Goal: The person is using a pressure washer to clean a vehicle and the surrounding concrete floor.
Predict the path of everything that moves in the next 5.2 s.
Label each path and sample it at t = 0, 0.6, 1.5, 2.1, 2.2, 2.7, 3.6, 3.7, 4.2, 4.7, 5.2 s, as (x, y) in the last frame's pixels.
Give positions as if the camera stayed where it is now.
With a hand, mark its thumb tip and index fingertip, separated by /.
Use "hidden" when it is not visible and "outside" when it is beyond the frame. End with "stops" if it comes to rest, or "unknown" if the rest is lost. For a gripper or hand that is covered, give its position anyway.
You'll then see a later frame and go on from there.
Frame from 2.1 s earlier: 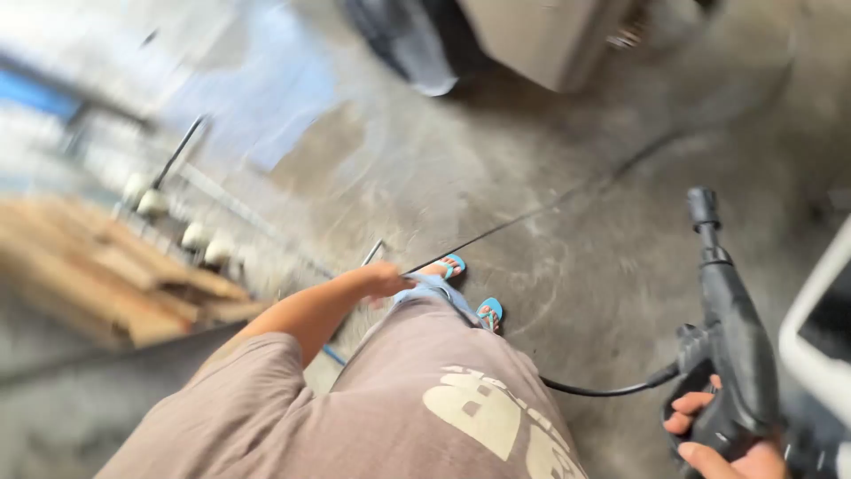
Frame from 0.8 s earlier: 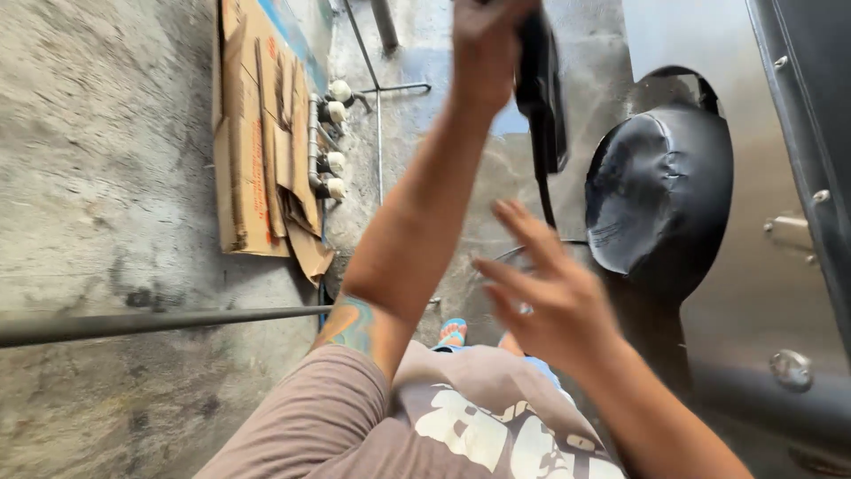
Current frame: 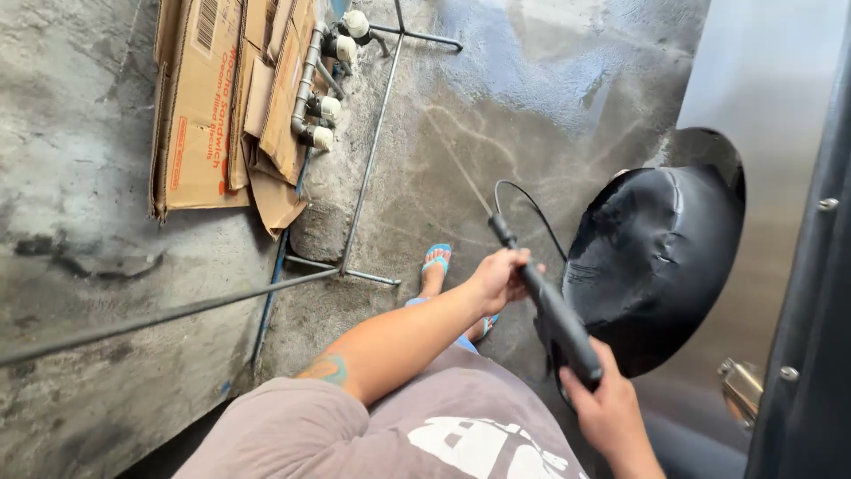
black pressure washer gun: (555, 317) (525, 292) (521, 333) (552, 447) (554, 453) (552, 448) (533, 447) (531, 442) (520, 430) (517, 423) (515, 414)
black pressure washer hose: (521, 193) (494, 159) (473, 218) (487, 305) (493, 315) (494, 328) (491, 340) (493, 340) (498, 346) (499, 344) (508, 344)
left hand: (521, 249)/(529, 252) (499, 245)/(505, 244) (485, 288)/(490, 291) (521, 392)/(525, 390) (526, 398)/(530, 398) (526, 394)/(530, 392) (500, 393)/(506, 392) (501, 388)/(506, 387) (491, 375)/(496, 372) (490, 368)/(496, 366) (491, 359)/(497, 359)
right hand: (564, 370)/(577, 344) (539, 352)/(555, 317) (545, 389)/(551, 345) outside/(581, 476) outside outside outside/(561, 478) outside/(560, 477) outside/(549, 467) outside/(543, 461) outside/(541, 455)

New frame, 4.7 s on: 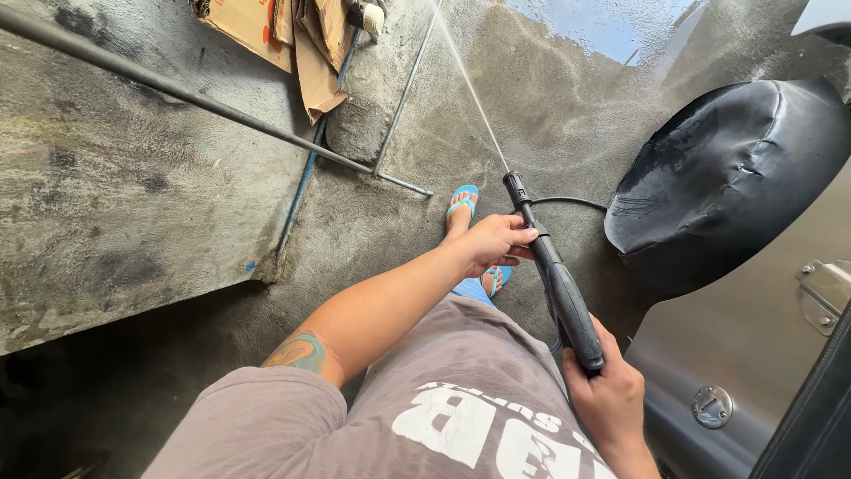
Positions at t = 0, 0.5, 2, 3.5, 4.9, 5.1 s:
black pressure washer gun: (560, 283) (560, 274) (617, 297) (639, 330) (668, 222) (654, 155)
black pressure washer hose: (555, 198) (566, 198) (575, 211) (593, 226) (583, 134) (577, 78)
left hand: (536, 233)/(541, 236) (539, 224)/(544, 228) (558, 254)/(566, 241) (537, 262)/(540, 248) (513, 176)/(520, 168) (509, 157)/(523, 152)
right hand: (567, 349)/(588, 312) (564, 341)/(587, 305) (605, 359)/(638, 333) (621, 393)/(659, 372) (618, 273)/(666, 268) (600, 204)/(653, 199)

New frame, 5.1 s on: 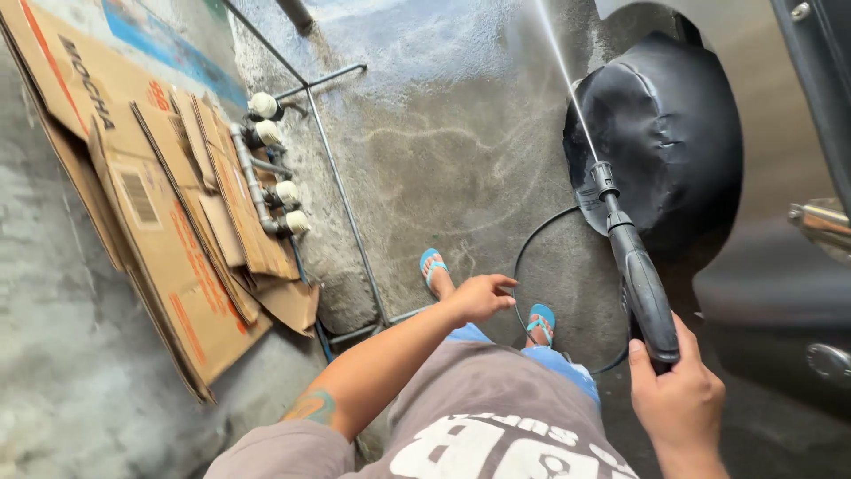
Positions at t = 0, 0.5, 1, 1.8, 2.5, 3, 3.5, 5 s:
black pressure washer gun: (638, 273) (592, 305) (565, 388) (467, 201) (439, 142) (427, 128) (416, 117) (443, 142)
black pressure washer hose: (527, 242) (489, 247) (494, 304) (420, 180) (394, 142) (389, 137) (379, 137) (395, 145)
left hand: (510, 299)/(513, 280) (457, 283)/(464, 264) (437, 311)/(443, 290) (376, 203)/(391, 192) (352, 154)/(369, 142) (346, 148)/(363, 138) stops
right hand: (637, 343)/(670, 311) (575, 367)/(612, 343) (542, 449)/(580, 429) (440, 261)/(477, 237) (417, 202)/(454, 175) (405, 192)/(442, 159) (395, 184)/(431, 149) (419, 203)/(456, 172)

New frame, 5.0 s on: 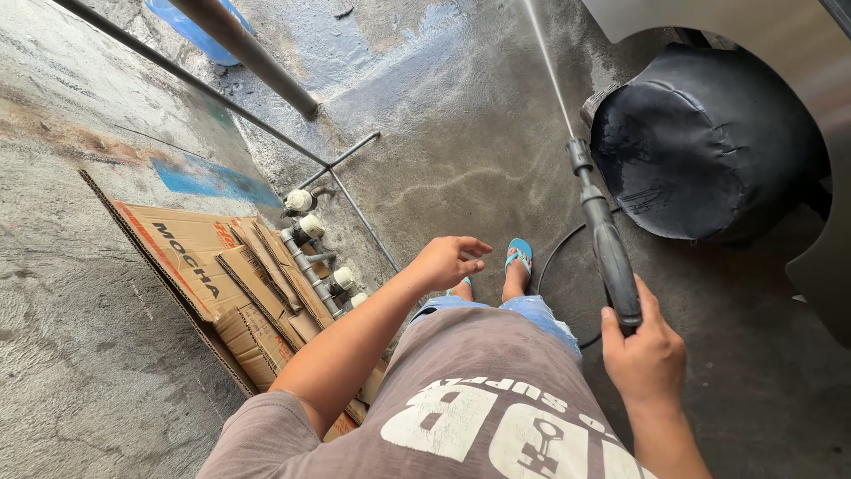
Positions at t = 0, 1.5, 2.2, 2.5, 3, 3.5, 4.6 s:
black pressure washer gun: (609, 246) (629, 257) (626, 217) (616, 211) (606, 203) (606, 201) (595, 195)
left hand: (482, 266)/(489, 250) (491, 268)/(497, 252) (507, 312)/(505, 313) (505, 286)/(493, 298) (454, 316)/(473, 310) (456, 318)/(470, 318) (458, 315)/(469, 317)
right hand: (605, 312)/(636, 275) (637, 320)/(664, 285) (632, 287)/(659, 248) (625, 278)/(653, 238) (615, 271)/(643, 229) (614, 271)/(642, 230) (609, 265)/(631, 222)

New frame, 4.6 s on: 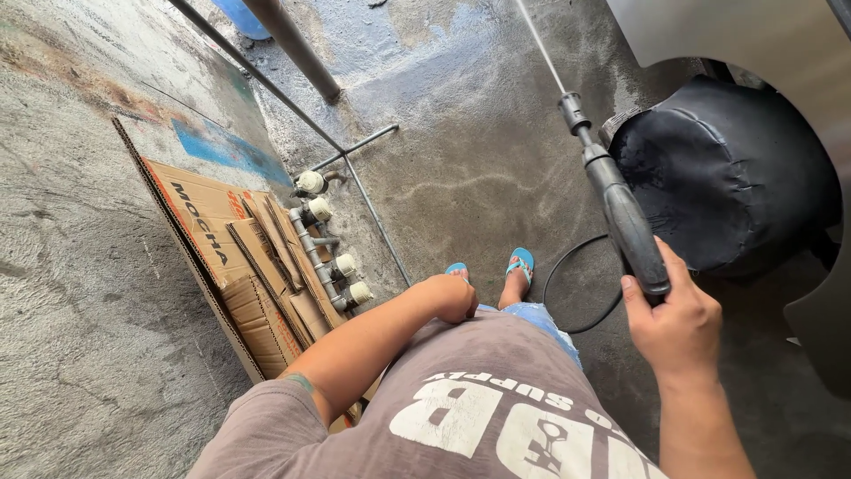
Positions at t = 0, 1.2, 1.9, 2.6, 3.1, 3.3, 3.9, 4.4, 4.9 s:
black pressure washer gun: (621, 208) (776, 234) outside outside (831, 170) (828, 162) (799, 170) outside outside
black pressure washer hose: (555, 266) (640, 253) (702, 252) (698, 257) (711, 260) (713, 261) (723, 262) (840, 284) (745, 265)
left hand: (460, 313)/(470, 317) (520, 302)/(533, 304) (577, 314)/(569, 314) (584, 261)/(580, 258) (553, 286)/(550, 273) (540, 307)/(540, 285) (543, 307)/(544, 296) (735, 329)/(734, 313) (772, 330)/(763, 265)
right hand: (626, 277)/(654, 238) (800, 297)/(824, 270) outside outside (848, 231)/outside (845, 224)/outside (829, 225)/(848, 186) outside outside

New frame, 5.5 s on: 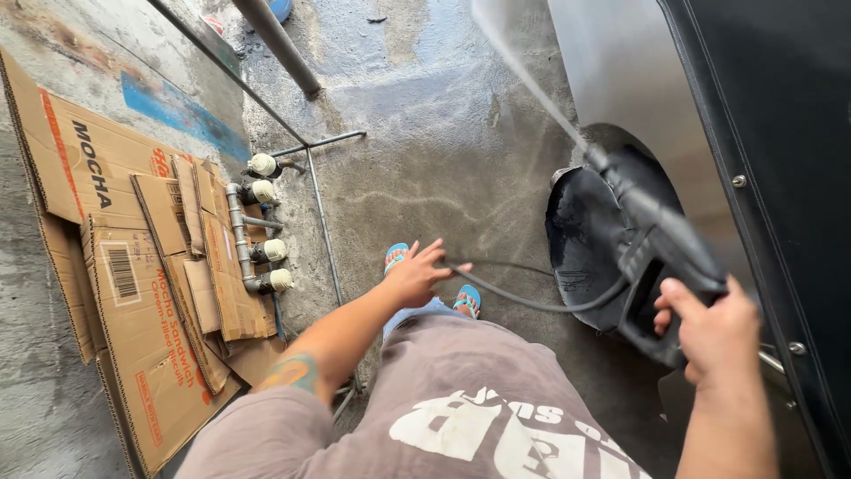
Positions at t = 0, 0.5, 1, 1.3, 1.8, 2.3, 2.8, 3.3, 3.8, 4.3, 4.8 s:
black pressure washer gun: (658, 242) (596, 257) (614, 233) (589, 245) (615, 224) (631, 218) (629, 218) (626, 226) (620, 232) (623, 232) (604, 250)
black pressure washer hose: (512, 297) (452, 322) (485, 315) (500, 329) (488, 315) (493, 310) (490, 312) (490, 316) (490, 322) (490, 322) (497, 334)
left hand: (437, 292)/(471, 263) (395, 327)/(421, 320) (403, 323)/(421, 322) (398, 327)/(421, 328) (402, 328)/(422, 327) (406, 321)/(428, 318) (409, 327)/(431, 326) (412, 326)/(431, 326) (411, 329)/(432, 330) (413, 330)/(442, 328) (410, 331)/(431, 332)
right hand: (667, 281)/(678, 276) (611, 293)/(617, 290) (620, 278)/(628, 275) (601, 283)/(608, 276) (615, 270)/(623, 265) (631, 269)/(644, 261) (624, 270)/(635, 262) (627, 279)/(639, 273) (622, 284)/(632, 278) (628, 285)/(638, 278) (619, 295)/(627, 284)

